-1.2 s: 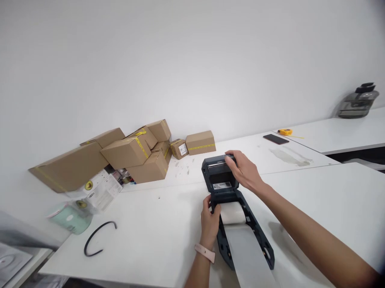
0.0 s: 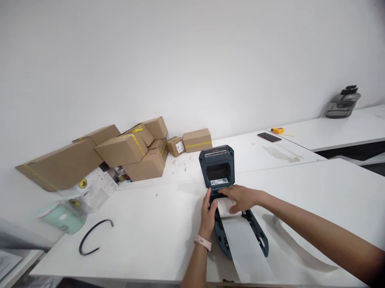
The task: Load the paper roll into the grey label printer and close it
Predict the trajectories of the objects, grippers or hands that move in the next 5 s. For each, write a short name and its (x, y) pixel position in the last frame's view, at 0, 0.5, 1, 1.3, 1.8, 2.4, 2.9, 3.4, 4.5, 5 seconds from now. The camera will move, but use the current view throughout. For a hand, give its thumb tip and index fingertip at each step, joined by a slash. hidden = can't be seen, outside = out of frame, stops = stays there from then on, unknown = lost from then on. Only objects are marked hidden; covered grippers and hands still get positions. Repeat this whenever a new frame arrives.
grey label printer: (232, 208) (232, 208) (232, 208) (232, 208) (232, 208) (232, 208) (232, 208) (232, 208) (238, 211) (236, 221)
large white paper roll: (228, 207) (231, 209) (265, 184) (257, 192) (253, 193) stops
small white paper roll: (282, 216) (282, 216) (282, 216) (282, 216) (282, 216) (248, 209) (232, 207) (232, 205) hidden hidden
left hand: (215, 199)/(211, 188) (214, 198)/(202, 186) (214, 198)/(203, 186) (214, 198)/(204, 187) (214, 198)/(205, 187) (215, 198)/(206, 187) (222, 199)/(211, 187) (222, 218)/(227, 207) (250, 273)/(258, 272) (248, 280)/(250, 272)
right hand: (232, 215)/(218, 193) (237, 222)/(221, 207) (273, 194)/(252, 177) (266, 204)/(248, 188) (289, 214)/(272, 203) (254, 214)/(246, 207) (221, 208)/(219, 203) (223, 206)/(222, 202) (250, 202)/(239, 190) (255, 229)/(256, 209)

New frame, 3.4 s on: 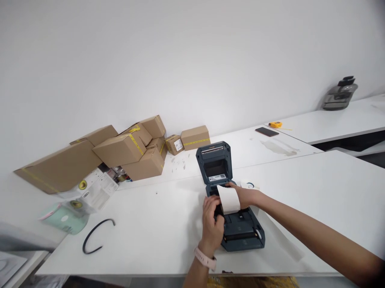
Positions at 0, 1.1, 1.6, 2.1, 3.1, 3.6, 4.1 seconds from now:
grey label printer: (229, 202) (234, 205) (233, 215) (234, 213) (232, 213) (232, 213) (233, 209)
left hand: (220, 213)/(225, 201) (247, 263)/(255, 262) (245, 270)/(248, 262) unknown
right hand: (221, 201)/(220, 197) (245, 195)/(235, 185) (251, 222)/(253, 202) (252, 224)/(255, 204) (256, 229)/(241, 216) (240, 228)/(233, 217) (257, 214)/(253, 192)

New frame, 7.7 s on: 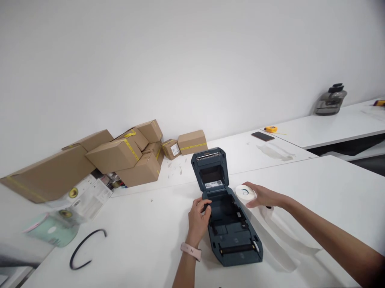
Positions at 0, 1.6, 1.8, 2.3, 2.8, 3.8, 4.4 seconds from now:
grey label printer: (226, 212) (226, 212) (226, 212) (228, 216) (228, 221) (229, 227) (230, 235)
large white paper roll: (245, 195) hidden (222, 210) (222, 210) hidden hidden hidden
left hand: (208, 206)/(212, 203) (214, 211)/(213, 202) (214, 210)/(213, 203) (203, 218)/(200, 209) (215, 234)/(203, 220) (223, 244)/(209, 227) (254, 283)/(251, 281)

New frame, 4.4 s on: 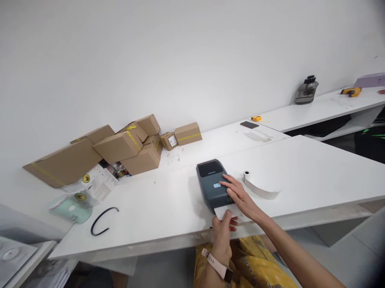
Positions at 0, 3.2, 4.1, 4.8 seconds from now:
grey label printer: (215, 186) (212, 167) (212, 171) (212, 173)
right hand: (228, 189)/(219, 183) (226, 168)/(221, 156) (208, 133)/(209, 129) (216, 185)/(205, 177)

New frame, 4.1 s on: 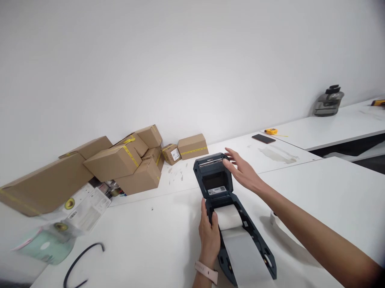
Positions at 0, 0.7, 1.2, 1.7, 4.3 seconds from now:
large white paper roll: (227, 218) (228, 222) (232, 222) (253, 189) (250, 195)
small white paper roll: (274, 218) hidden hidden hidden (231, 228)
left hand: (213, 212)/(203, 200) (211, 212)/(201, 202) (211, 213)/(213, 207) (213, 212)/(215, 207) (236, 261)/(238, 241)
right hand: (226, 161)/(225, 153) (235, 236)/(218, 215) (244, 235)/(220, 217) (258, 196)/(246, 182) (232, 226)/(225, 225)

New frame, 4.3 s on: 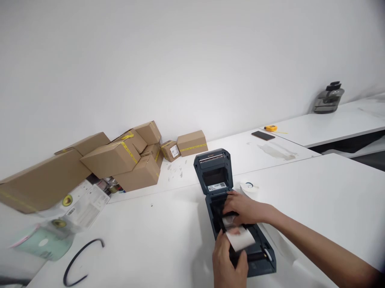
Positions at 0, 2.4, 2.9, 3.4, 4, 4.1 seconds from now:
grey label printer: (232, 216) (232, 216) (232, 216) (232, 216) (237, 225) (236, 222)
right hand: (232, 221)/(226, 220) (258, 246)/(242, 228) (256, 254)/(241, 237) (268, 250)/(254, 222) (252, 186)/(236, 168) (240, 167)/(228, 157)

